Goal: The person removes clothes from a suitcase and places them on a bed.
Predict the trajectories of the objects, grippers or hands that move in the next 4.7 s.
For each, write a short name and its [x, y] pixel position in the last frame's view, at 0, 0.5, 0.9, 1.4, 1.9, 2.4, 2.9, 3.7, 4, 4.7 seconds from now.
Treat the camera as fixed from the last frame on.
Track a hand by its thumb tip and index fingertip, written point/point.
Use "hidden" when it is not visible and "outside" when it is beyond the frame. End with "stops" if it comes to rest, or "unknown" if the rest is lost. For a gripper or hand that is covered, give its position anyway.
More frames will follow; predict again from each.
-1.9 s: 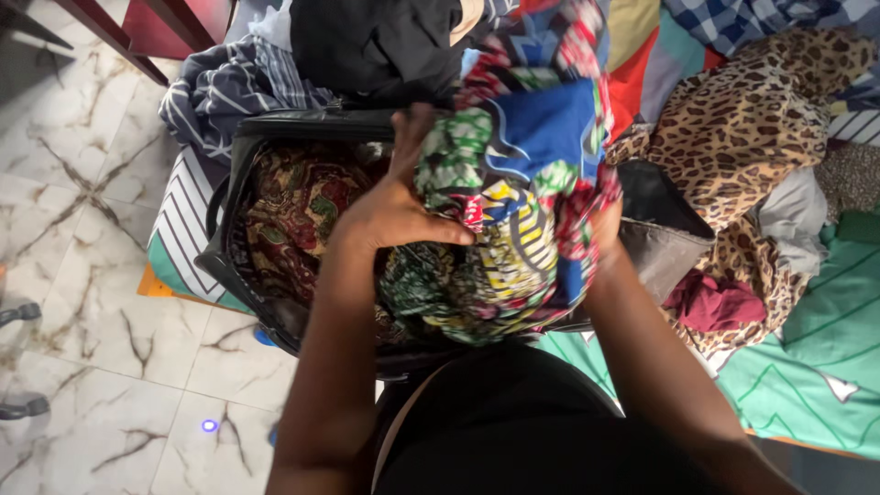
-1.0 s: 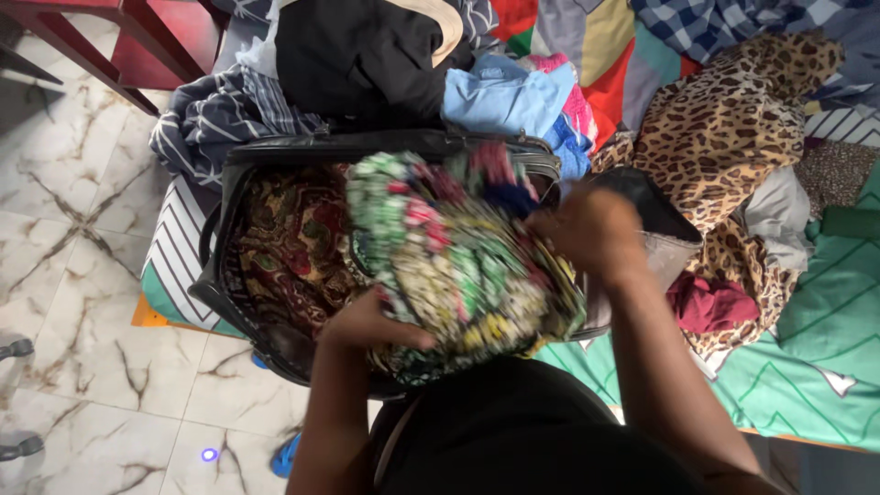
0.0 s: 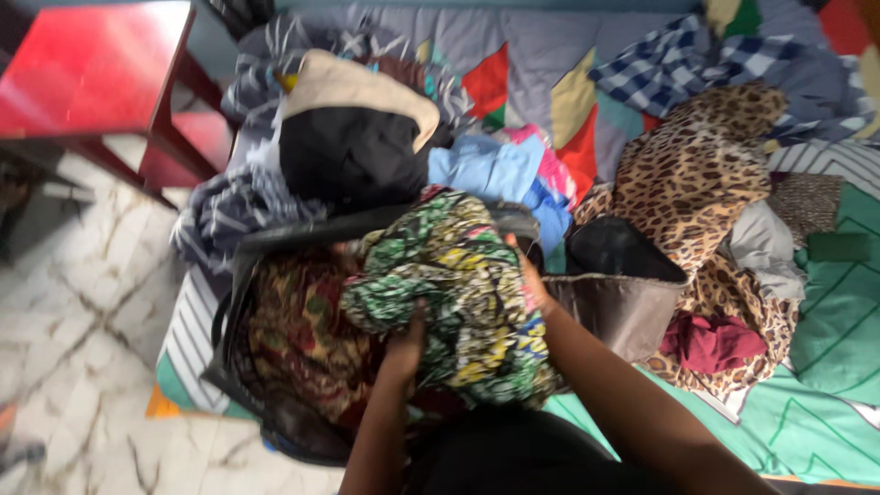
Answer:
green and yellow wax-print cloth: [454, 296] [425, 295] [437, 265] [419, 185] [508, 71] [481, 131] [459, 129] stops
pink sequined garment: [495, 343] [495, 343] [495, 343] [495, 343] [495, 343] [495, 343] [470, 327] [434, 329] [427, 326] [397, 256]
left hand: [419, 301]/[403, 331] [376, 286]/[374, 302] [386, 259]/[406, 252] [369, 213]/[391, 206] [490, 151]/[482, 149] [457, 222]/[452, 216] [434, 357]/[407, 316] [421, 354]/[393, 313] [378, 307]/[357, 298] [385, 270]/[412, 268]
right hand: [510, 232]/[460, 249] [502, 248]/[444, 256] [495, 228]/[451, 238] [543, 221]/[522, 225] [552, 140]/[565, 126] [526, 160]/[545, 140] [475, 237]/[475, 225] [449, 351]/[458, 299] [440, 332]/[449, 283] [524, 251]/[497, 215]

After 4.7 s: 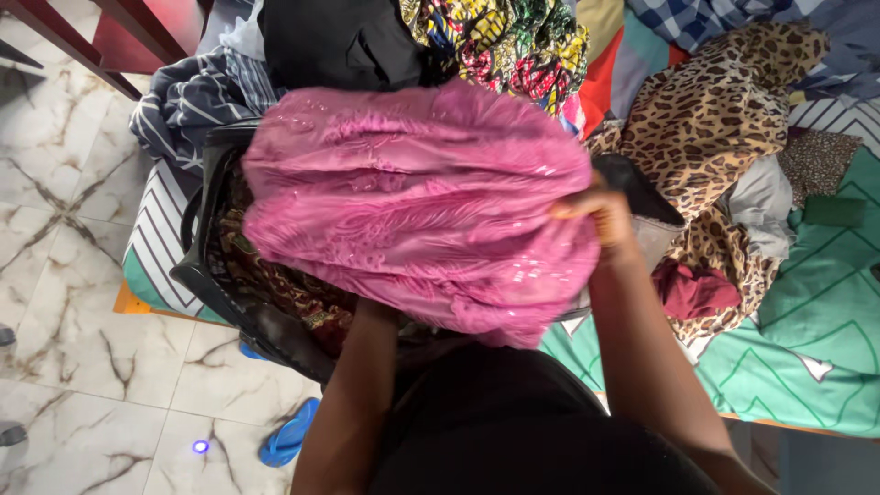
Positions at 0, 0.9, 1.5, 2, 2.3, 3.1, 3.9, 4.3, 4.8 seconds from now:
pink sequined garment: [419, 206] [478, 12] [450, 2] [446, 3] [460, 35] stops
tan, red and green paisley garment: [282, 282] [282, 282] [282, 282] [282, 282] [282, 282] [282, 282] [275, 221] [323, 252] [359, 253]
left hand: [393, 216]/[422, 216] [386, 52]/[404, 48] [454, 78]/[426, 15] [452, 104]/[453, 40] [449, 98]/[444, 40] [371, 304]/[360, 291] [308, 264]/[305, 233] [370, 287]/[359, 260] [286, 239]/[293, 238]
right hand: [564, 213]/[534, 167] [610, 59]/[572, 32] [527, 68]/[540, 69] [486, 93]/[498, 60] [499, 87]/[509, 49] [429, 324]/[418, 306] [412, 319]/[421, 297] [389, 247]/[383, 260] [419, 249]/[413, 248]

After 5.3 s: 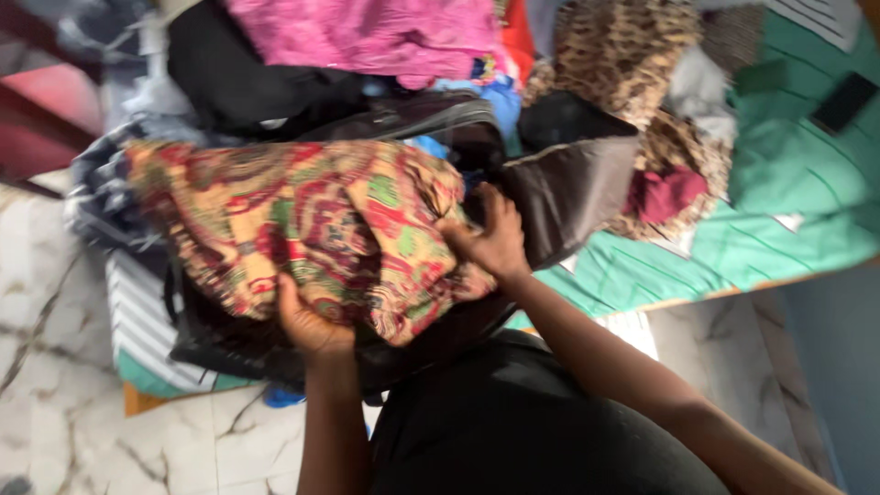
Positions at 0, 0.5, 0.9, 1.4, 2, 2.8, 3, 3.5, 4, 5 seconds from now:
tan, red and green paisley garment: [323, 231] [430, 155] [613, 169] [643, 164] [678, 161] [688, 159] [668, 178] stops
left hand: [280, 275]/[299, 244] [418, 234]/[429, 229] [523, 154]/[540, 146] [623, 151]/[616, 155] [681, 138]/[675, 140] [680, 140]/[660, 125] [663, 148]/[641, 138] [517, 265]/[494, 260] [365, 327]/[344, 319] [306, 300]/[260, 273]
right hand: [440, 237]/[452, 210] [564, 193]/[536, 174] [720, 192]/[697, 172] [750, 172]/[727, 166] [780, 132]/[750, 140] [666, 146]/[679, 106] [660, 146]/[663, 110] [547, 240]/[538, 227] [421, 268]/[416, 260] [338, 322]/[342, 310]

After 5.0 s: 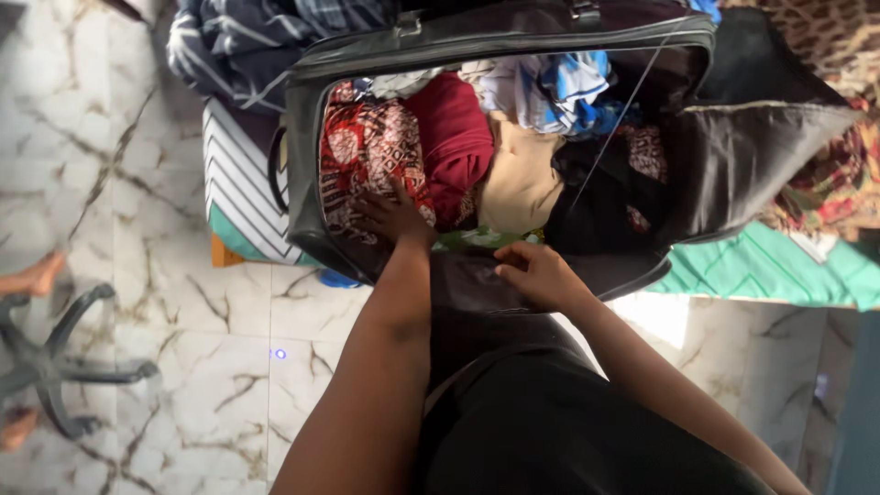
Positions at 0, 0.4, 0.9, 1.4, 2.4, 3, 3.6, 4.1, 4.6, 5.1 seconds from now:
red and white patterned cloth: [371, 165] [386, 161] [508, 170] [573, 192] [809, 63] [875, 92] outside outside stops
maroon garment: [451, 144] [451, 144] [451, 144] [451, 144] [451, 144] [451, 144] [451, 144] [451, 144] [450, 153] [479, 162]
left hand: [430, 222]/[389, 180] [429, 209]/[416, 197] [543, 274]/[544, 247] [509, 171]/[518, 174] [668, 128]/[660, 131] outside [737, 171]/[746, 132] [437, 193]/[402, 167] [432, 238]/[406, 204] [467, 231]/[448, 202]
right hand: [499, 270]/[498, 255] [498, 247]/[501, 239] [567, 203]/[528, 203] [632, 264]/[619, 249] outside outside outside [573, 216]/[560, 194] [466, 204]/[441, 129] [513, 162]/[513, 144]

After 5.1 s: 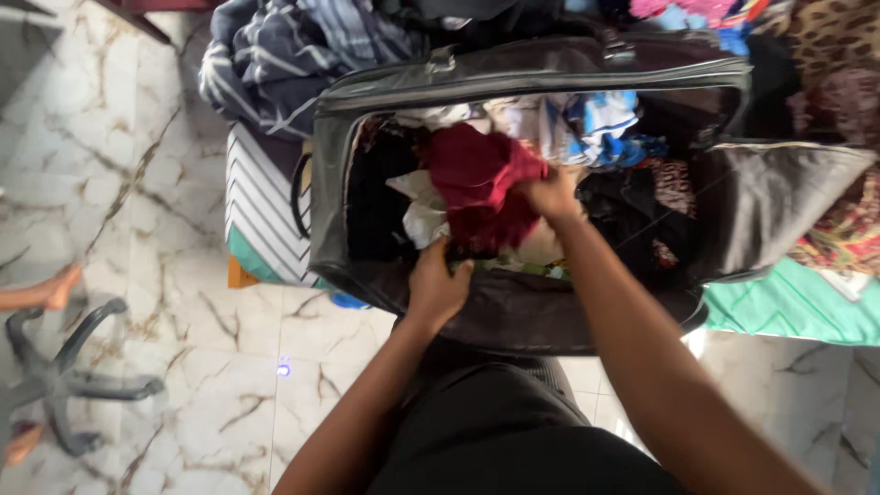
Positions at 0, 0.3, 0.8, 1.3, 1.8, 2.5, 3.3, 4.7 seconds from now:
maroon garment: [484, 186] [541, 235] [722, 207] outside outside [797, 86] stops
black satin garment: [626, 220] [626, 220] [626, 220] [626, 220] [626, 220] [626, 220] [597, 231] [539, 209]
left hand: [467, 262]/[449, 233] [525, 217]/[500, 201] [738, 199]/[710, 186] [872, 115]/[814, 114] [802, 66]/[796, 25] [601, 169]/[597, 158] [513, 279]/[507, 273] [450, 148]/[474, 132]
right hand: [515, 190]/[515, 172] [563, 247]/[545, 230] [797, 229]/[763, 202] outside outside [754, 99]/[755, 90] [611, 244]/[618, 226] [646, 250]/[637, 240]

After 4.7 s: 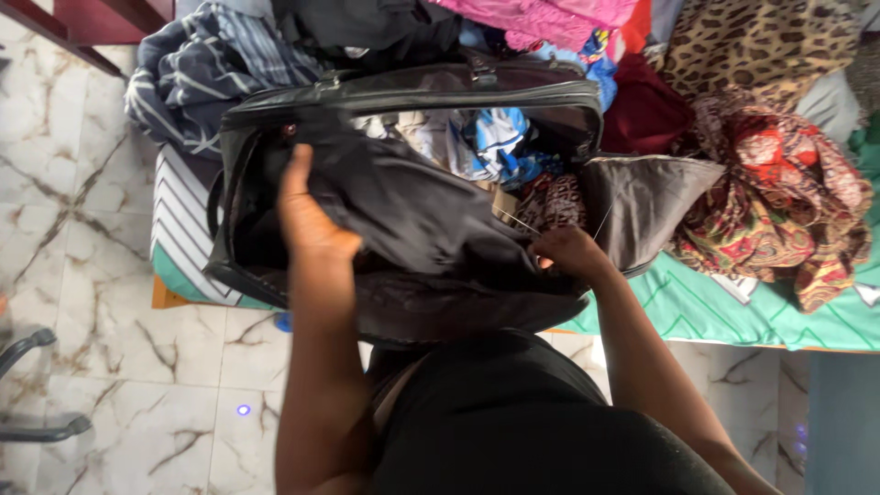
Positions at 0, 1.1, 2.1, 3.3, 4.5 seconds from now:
black satin garment: [406, 206] [633, 165] [682, 47] [639, 57] [639, 57]
small red and white patterned cloth: [553, 203] [553, 203] [553, 203] [475, 206] [657, 91]
left hand: [305, 148]/[333, 137] [564, 144]/[558, 143] [586, 112]/[579, 117] [474, 198]/[473, 194] [468, 216]/[467, 217]
right hand: [535, 254]/[530, 246] [607, 170]/[606, 144] [698, 83]/[681, 79] [461, 239]/[483, 192] [708, 105]/[682, 79]

